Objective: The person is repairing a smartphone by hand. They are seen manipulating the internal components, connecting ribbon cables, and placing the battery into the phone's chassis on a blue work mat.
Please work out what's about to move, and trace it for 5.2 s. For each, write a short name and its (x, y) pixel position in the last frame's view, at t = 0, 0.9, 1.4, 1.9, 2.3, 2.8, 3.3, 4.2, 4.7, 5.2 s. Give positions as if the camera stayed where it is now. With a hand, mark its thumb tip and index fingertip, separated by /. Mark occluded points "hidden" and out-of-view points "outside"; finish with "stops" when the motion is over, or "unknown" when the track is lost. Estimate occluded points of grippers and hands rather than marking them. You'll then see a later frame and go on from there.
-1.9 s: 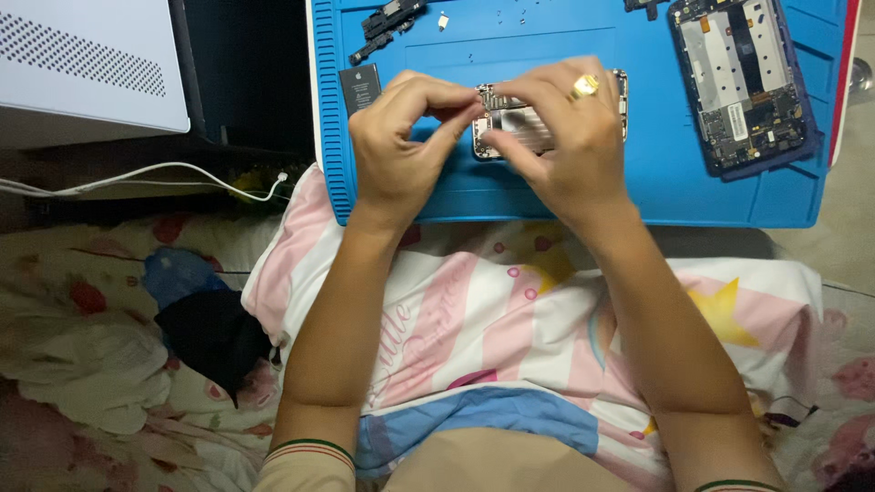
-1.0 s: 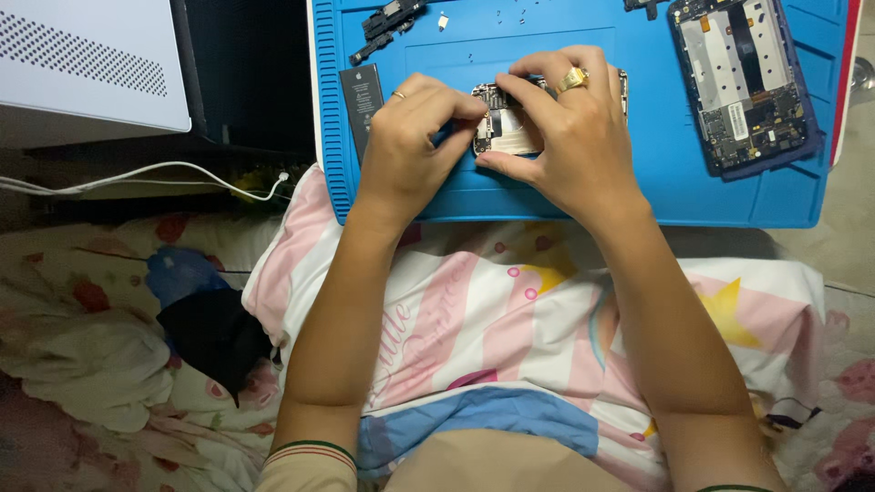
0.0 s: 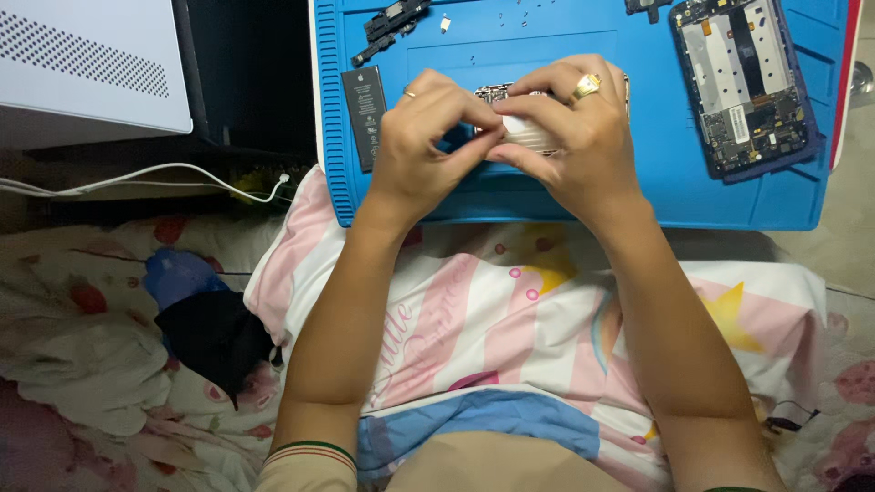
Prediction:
left hand: (505, 124)/(488, 133) (456, 41)/(450, 45) (458, 54)/(455, 55) (462, 65)/(458, 63) (462, 65)/(457, 64) (477, 76)/(476, 79) (500, 99)/(500, 103) stops
right hand: (480, 147)/(496, 109) (489, 133)/(503, 94) (485, 135)/(500, 97) (494, 126)/(502, 93) (514, 105)/(511, 89) (516, 104)/(518, 84) (514, 106)/(524, 106) (511, 109)/(526, 107) (515, 108)/(528, 113) (513, 109)/(528, 114)

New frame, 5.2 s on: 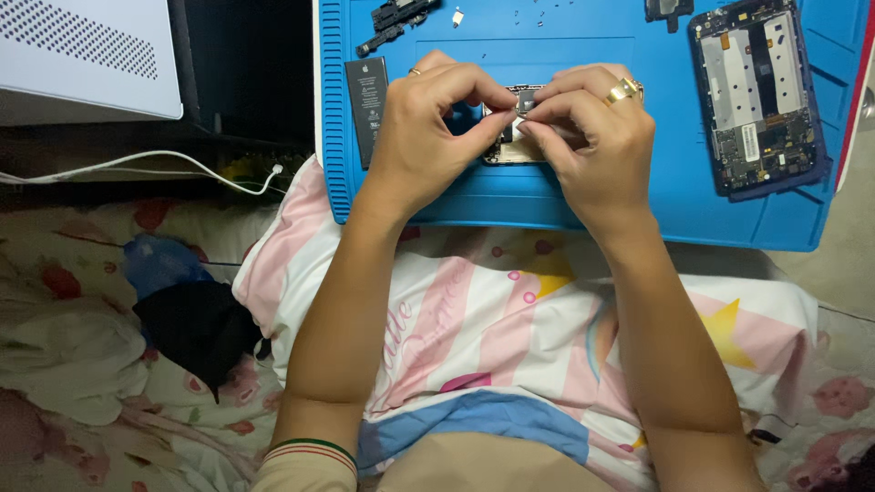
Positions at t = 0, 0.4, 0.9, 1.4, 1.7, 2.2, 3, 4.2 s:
left hand: (511, 110)/(510, 111) (521, 105)/(518, 106) (510, 99)/(502, 108) (474, 77)/(468, 81) (498, 93)/(494, 104) (532, 124)/(533, 116) (488, 85)/(487, 83) (496, 120)/(495, 118)
right hand: (523, 113)/(538, 120) (527, 108)/(540, 117) (503, 139)/(532, 87) (503, 159)/(531, 94) (505, 137)/(528, 99) (538, 116)/(536, 119) (515, 154)/(535, 94) (516, 142)/(537, 90)

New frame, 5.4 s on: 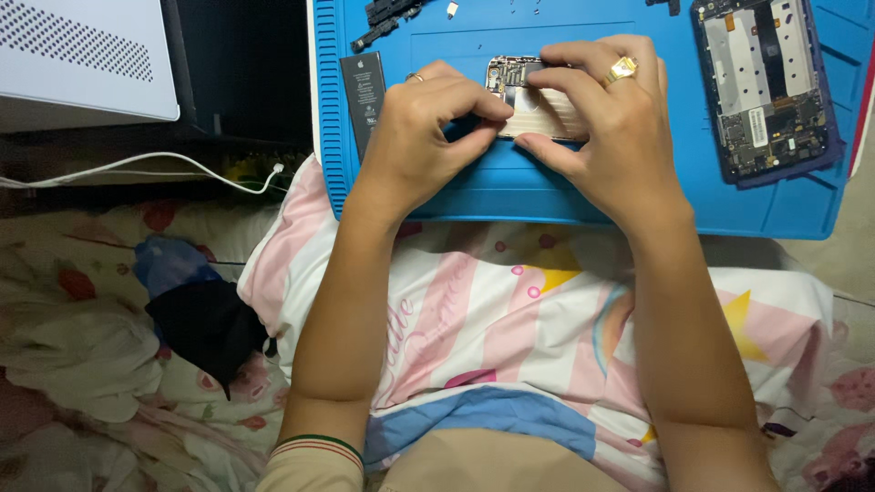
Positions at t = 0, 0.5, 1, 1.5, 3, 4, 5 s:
open phone chassis: (561, 100) (562, 100) (564, 100) (561, 99) (527, 85) (506, 144) (557, 124)
left hand: (498, 120)/(502, 121) (515, 121)/(505, 120) (508, 122)/(509, 119) (448, 64)/(443, 63) (503, 105)/(513, 42) (501, 93)/(458, 119) (396, 171)/(375, 94)
right hand: (513, 133)/(535, 80) (516, 137)/(548, 52) (516, 136)/(546, 54) (547, 139)/(566, 56) (541, 113)/(561, 115) (521, 170)/(523, 169) (591, 132)/(598, 65)

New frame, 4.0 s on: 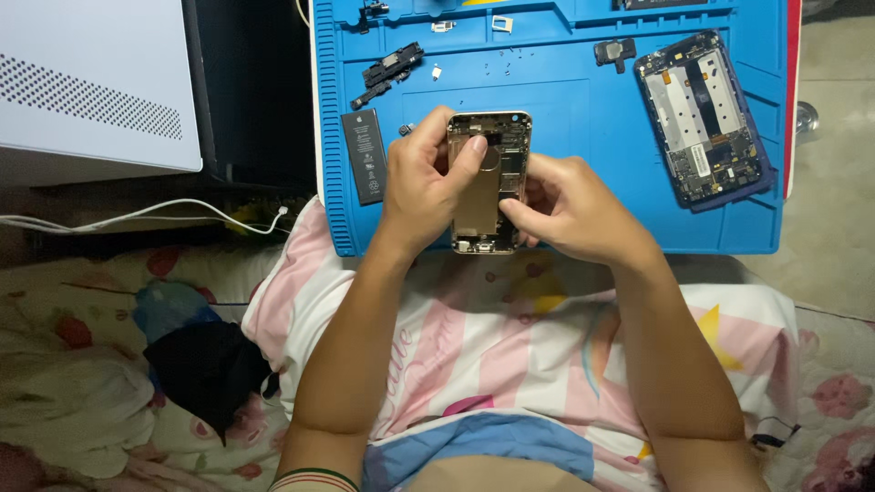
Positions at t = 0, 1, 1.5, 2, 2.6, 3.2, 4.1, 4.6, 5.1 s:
open phone chassis: (488, 182) (531, 164) (541, 153) (540, 136) (540, 136) (534, 141) (539, 153) (537, 153) (533, 145)
black Apple phone battery: (365, 156) (370, 161) (373, 178) (435, 176) (508, 182) (462, 152) (511, 154) (519, 156) (522, 140)
left hand: (481, 140)/(446, 162) (392, 209)/(373, 143) (399, 224)/(364, 129) (431, 140)/(413, 124) (514, 234)/(503, 167) (479, 206)/(466, 128) (512, 205)/(510, 163) (523, 206)/(514, 164) (526, 212)/(533, 201)
right hand: (503, 204)/(505, 203) (561, 170)/(562, 114) (582, 144)/(573, 106) (524, 177)/(520, 152) (509, 189)/(530, 214) (502, 201)/(544, 95) (524, 241)/(530, 105) (525, 239)/(521, 119) (486, 275)/(522, 264)

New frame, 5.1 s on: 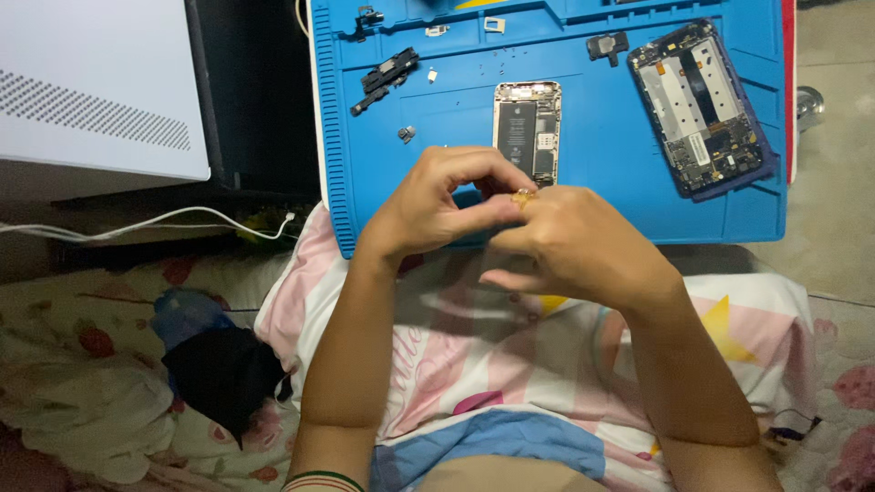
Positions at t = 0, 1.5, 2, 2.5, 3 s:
open phone chassis: (526, 141) (524, 141) (518, 138) (376, 100) (326, 90)
black Apple phone battery: (515, 137) (515, 138) (510, 136) (369, 108) (321, 98)
left hand: (522, 207)/(529, 196) (399, 107)/(408, 98) (432, 115)/(432, 110) (357, 97)/(333, 84) (311, 88)/(282, 67)
right hand: (488, 273)/(522, 260) (502, 156)/(560, 76) (499, 156)/(557, 80) (420, 39)/(455, 1) outside

